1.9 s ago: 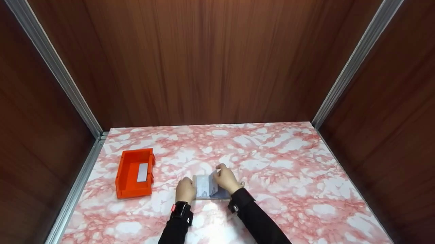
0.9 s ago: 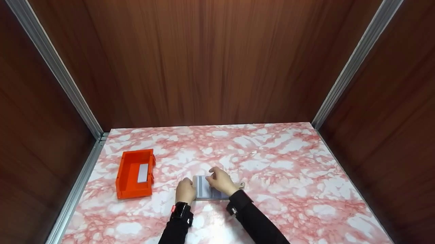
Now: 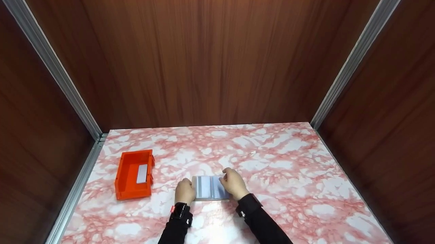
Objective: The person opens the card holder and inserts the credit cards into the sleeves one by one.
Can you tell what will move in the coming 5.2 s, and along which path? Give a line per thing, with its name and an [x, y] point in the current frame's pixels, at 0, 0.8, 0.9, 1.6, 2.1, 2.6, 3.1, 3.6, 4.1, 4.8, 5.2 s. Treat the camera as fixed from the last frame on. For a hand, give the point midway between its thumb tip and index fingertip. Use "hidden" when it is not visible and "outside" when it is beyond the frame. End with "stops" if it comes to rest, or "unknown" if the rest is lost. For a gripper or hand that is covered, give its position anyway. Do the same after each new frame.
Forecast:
left hand: [195, 185] [195, 184] [195, 185] [195, 184] [195, 184] [196, 185] [194, 184] [193, 179] [184, 172] [162, 163] [150, 163]
right hand: [225, 174] [230, 183] stops

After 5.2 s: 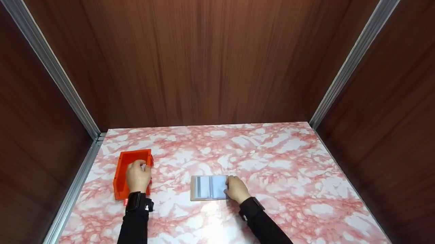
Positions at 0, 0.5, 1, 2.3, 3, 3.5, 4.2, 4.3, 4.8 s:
left hand: [149, 162] [141, 166] [140, 171] stops

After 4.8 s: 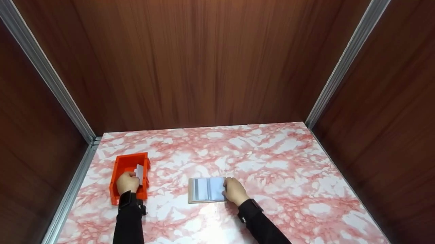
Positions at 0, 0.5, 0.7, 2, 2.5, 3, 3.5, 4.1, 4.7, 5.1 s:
white card with black magnetic stripe: [139, 174] [138, 173] [137, 173] [134, 162] [141, 161] [155, 160] [171, 167] [184, 170] [198, 174] [206, 174]
left hand: [139, 174] [137, 174] [135, 173] [132, 163] [138, 161] [152, 161] [168, 168] [182, 171] [196, 175] [203, 176]
right hand: [227, 188] [227, 187] [227, 188] [227, 187] [227, 188] [227, 188] [228, 187] [228, 185] [224, 172] [221, 168]

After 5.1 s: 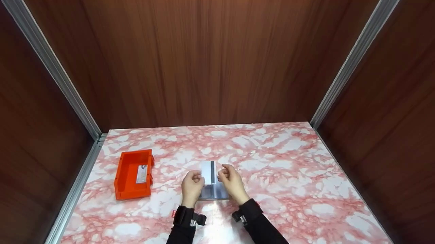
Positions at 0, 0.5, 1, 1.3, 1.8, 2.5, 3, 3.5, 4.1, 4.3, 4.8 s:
white card with black magnetic stripe: [209, 172] [213, 174] [214, 175] [215, 175] [218, 175] [220, 179] [219, 180] [217, 181] [216, 183] [216, 184] [213, 186]
left hand: [206, 174] [210, 174] [211, 175] [211, 175] [204, 174] [198, 179] [196, 180] [197, 184] stops
right hand: [224, 166] [223, 168] [223, 169] [224, 170] [227, 171] [229, 174] [228, 176] [226, 177] [225, 179] [225, 180] [223, 182]

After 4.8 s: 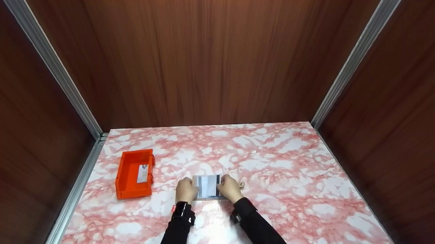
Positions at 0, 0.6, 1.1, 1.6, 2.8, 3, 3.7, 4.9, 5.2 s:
white card with black magnetic stripe: [213, 186] [210, 186] [208, 186] [206, 186] stops
right hand: [224, 182] [220, 182] [218, 181] [216, 182] [215, 183] [215, 183] [223, 180] [234, 183] [235, 185]

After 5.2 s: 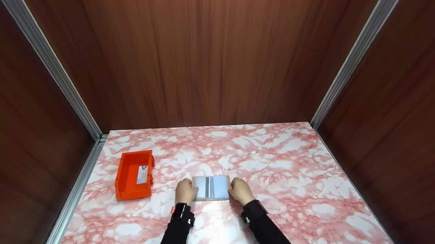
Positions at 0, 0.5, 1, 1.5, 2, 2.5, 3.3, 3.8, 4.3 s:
left hand: [197, 184] [197, 184] [194, 183] [187, 175] [170, 166] [151, 164] [139, 170] [143, 176] [144, 178]

